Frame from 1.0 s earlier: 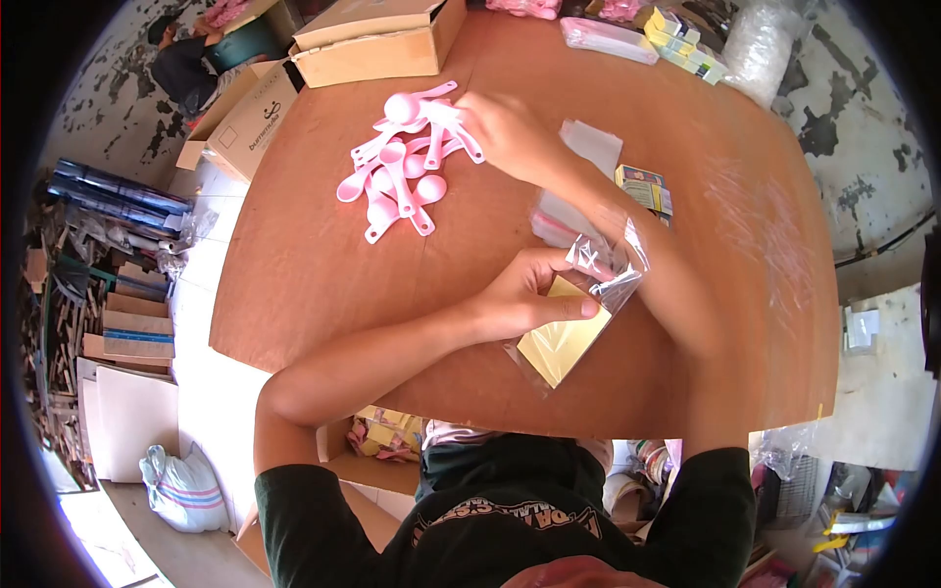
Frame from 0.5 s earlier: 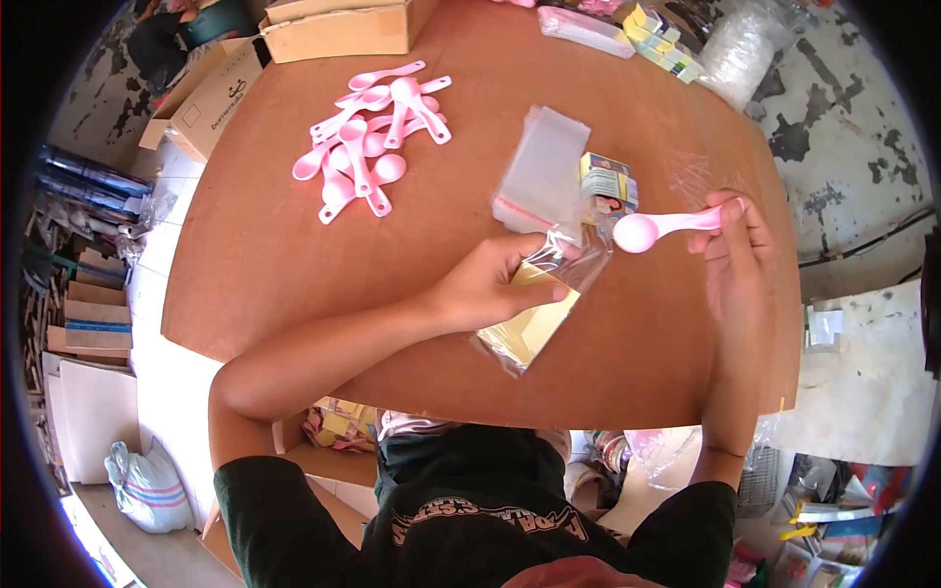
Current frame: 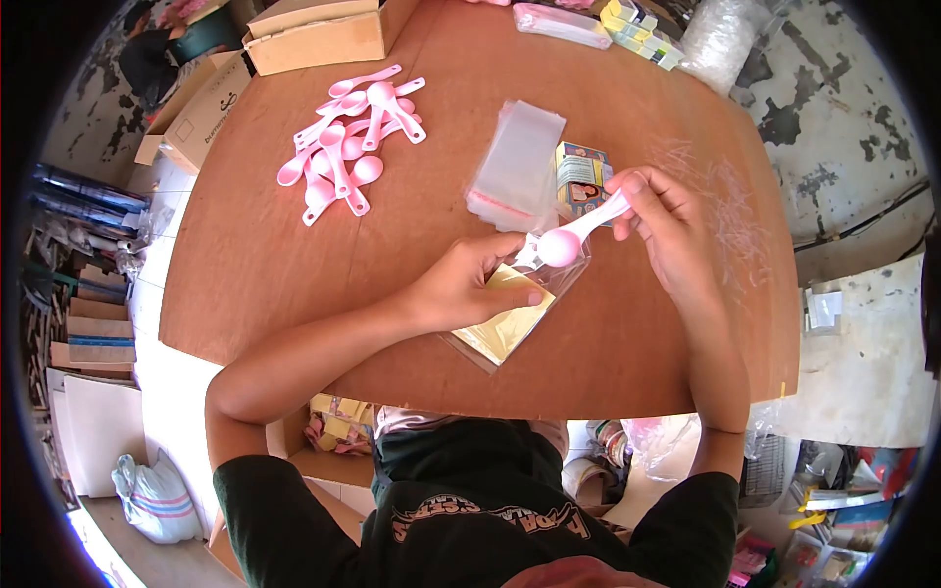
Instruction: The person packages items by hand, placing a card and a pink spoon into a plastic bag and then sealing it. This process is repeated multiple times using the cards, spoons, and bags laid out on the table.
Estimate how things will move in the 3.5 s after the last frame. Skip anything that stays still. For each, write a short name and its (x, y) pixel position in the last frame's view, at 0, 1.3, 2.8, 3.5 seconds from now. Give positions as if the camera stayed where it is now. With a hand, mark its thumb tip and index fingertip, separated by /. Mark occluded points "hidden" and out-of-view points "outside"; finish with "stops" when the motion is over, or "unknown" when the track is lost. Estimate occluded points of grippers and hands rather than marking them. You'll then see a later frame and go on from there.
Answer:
pink plastic spoon: (582, 226) (530, 290) (519, 245) (519, 239)
clear plastic bag with yellow card: (513, 304) (497, 323) (505, 269) (502, 268)
left hand: (539, 299)/(550, 263) (510, 273)/(533, 236) (487, 234)/(493, 182) (488, 229)/(495, 172)
right hand: (631, 178)/(607, 189) (554, 244)/(562, 237) (703, 143)/(695, 109) (688, 164)/(680, 153)

